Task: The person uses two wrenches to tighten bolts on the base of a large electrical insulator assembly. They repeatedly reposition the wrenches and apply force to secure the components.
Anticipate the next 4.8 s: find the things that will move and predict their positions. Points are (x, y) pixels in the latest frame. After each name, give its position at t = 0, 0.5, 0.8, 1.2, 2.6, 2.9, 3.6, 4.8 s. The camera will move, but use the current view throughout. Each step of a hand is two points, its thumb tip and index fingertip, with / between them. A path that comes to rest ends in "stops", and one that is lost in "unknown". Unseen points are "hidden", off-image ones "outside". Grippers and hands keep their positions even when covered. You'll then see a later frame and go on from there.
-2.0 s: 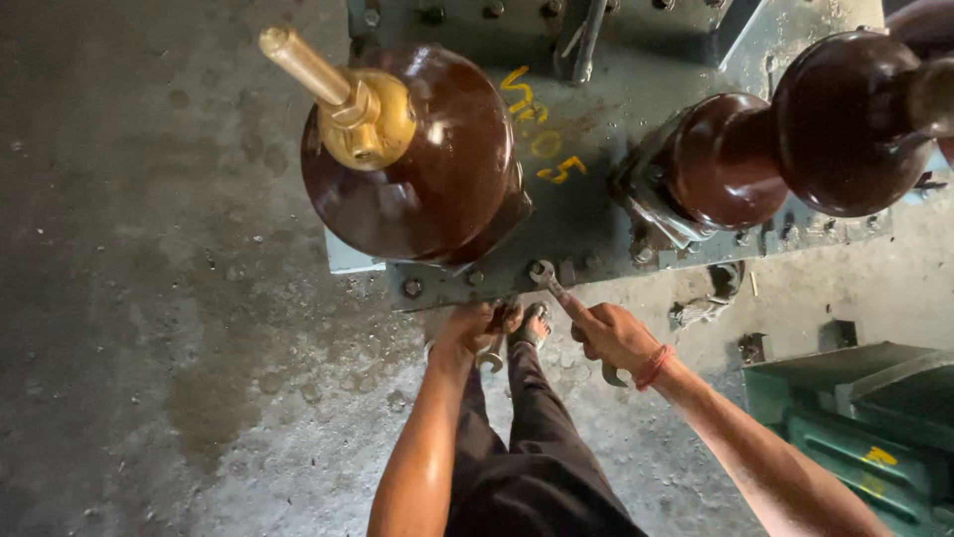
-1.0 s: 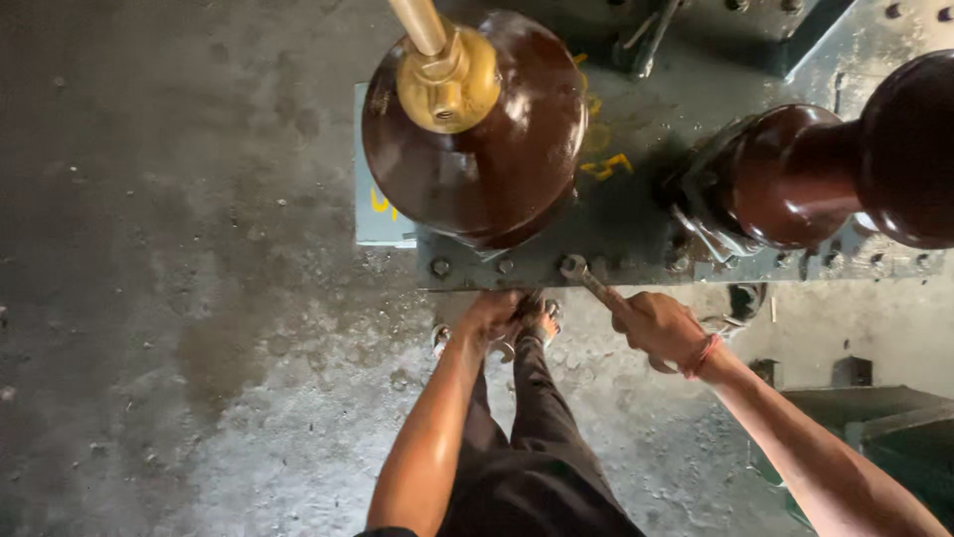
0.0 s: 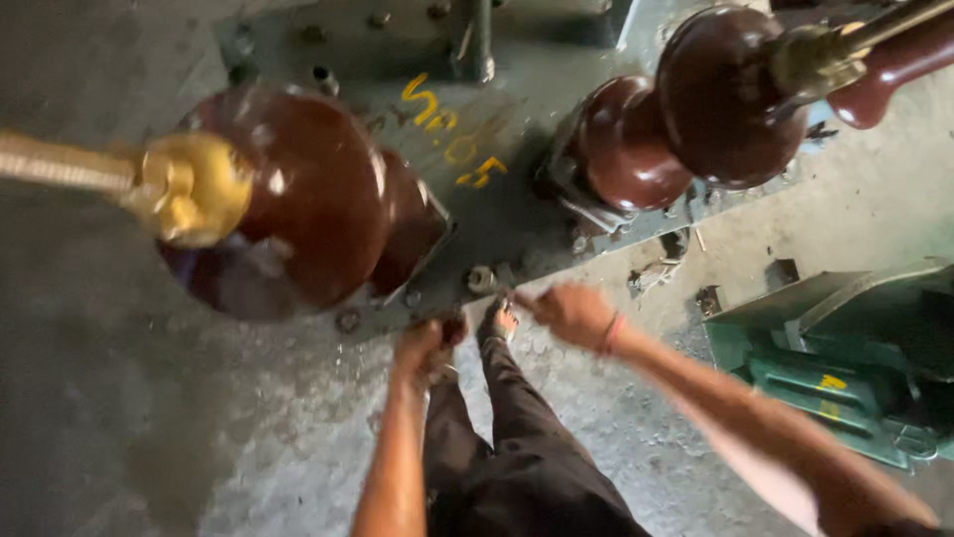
steel open-ended wrench: (522, 298) (469, 321) (465, 321) (521, 297) (465, 318) (489, 303) (516, 253) (521, 271)
steel open-ended wrench: (443, 355) (509, 340) (515, 345) (457, 331) hidden (420, 352) hidden (444, 316)
left hand: (453, 313)/(462, 304) (473, 312)/(478, 294) (490, 311)/(470, 292) (469, 307)/(468, 286) (457, 311)/(470, 296) (412, 320)/(422, 312) (464, 291)/(468, 289) (443, 298)/(444, 296)
right hand: (510, 311)/(532, 322) (474, 311)/(455, 320) (468, 305)/(462, 318) (513, 316)/(533, 340) (448, 338)/(441, 357) (496, 309)/(512, 325) (519, 265)/(527, 287) (524, 275)/(543, 280)

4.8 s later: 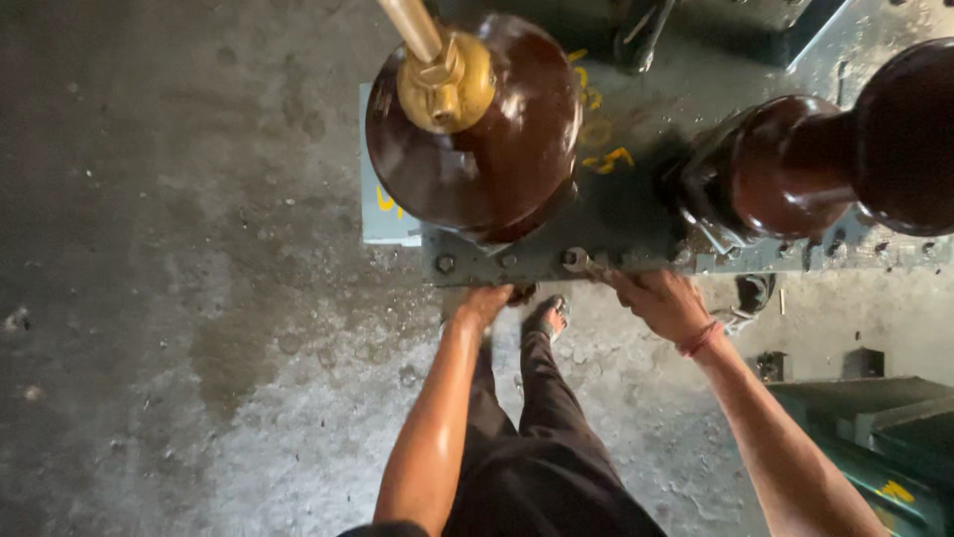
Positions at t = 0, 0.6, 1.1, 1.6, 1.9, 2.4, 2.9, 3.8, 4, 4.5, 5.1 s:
steel open-ended wrench: (608, 276) (586, 285) (588, 285) (563, 298) (589, 287) (556, 250) (552, 244) (548, 237) (549, 240) stops
steel open-ended wrench: (517, 297) (502, 296) (560, 334) (544, 307) (546, 310) (560, 307) (577, 316) (573, 314) (580, 317) (589, 311) (582, 318)
left hand: (522, 279)/(522, 277) (513, 273)/(515, 273) (545, 279)/(552, 278) (552, 284)/(554, 277) (560, 303)/(564, 276) (563, 266)/(565, 261) (553, 255)/(564, 256) (547, 257)/(561, 261) (546, 253)/(560, 253) (542, 250)/(552, 241) (547, 250)/(558, 264)
right hand: (612, 281)/(628, 292) (579, 300)/(585, 298) (586, 295)/(584, 317) (561, 316)/(540, 315) (589, 293)/(581, 302) (546, 261)/(577, 249) (561, 255)/(538, 239) (565, 244)/(538, 231) (553, 252)/(549, 231) (546, 255)/(559, 231) (543, 259)/(560, 229)

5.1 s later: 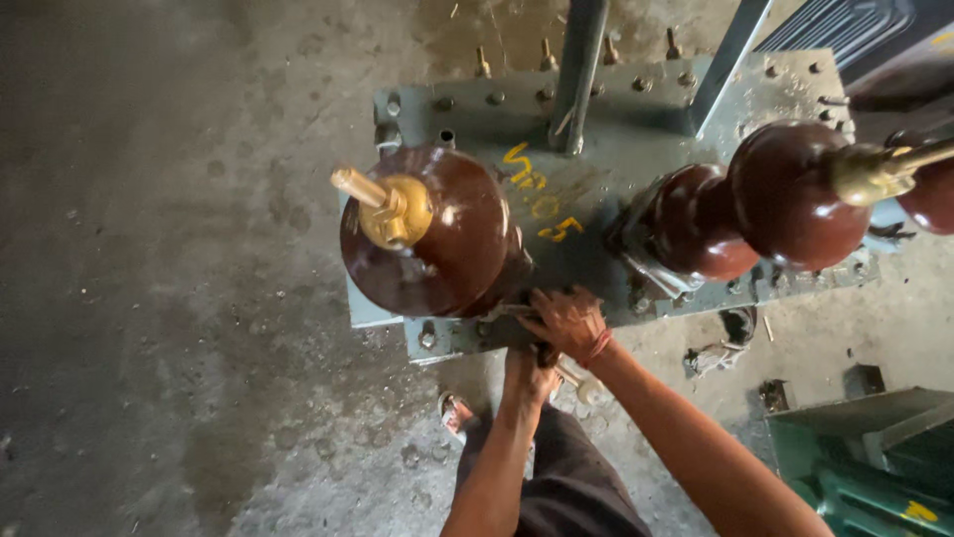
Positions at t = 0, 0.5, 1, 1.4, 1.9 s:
steel open-ended wrench: (522, 310) (525, 311) (522, 309) (519, 310) (590, 363)
left hand: (525, 312)/(536, 324) (523, 329)/(532, 312) (526, 317)/(538, 306) (524, 311)/(526, 306) (531, 366)/(529, 368)
right hand: (521, 322)/(532, 292) (525, 323)/(529, 299) (521, 321)/(532, 293) (515, 322)/(527, 289) (566, 400)/(577, 377)

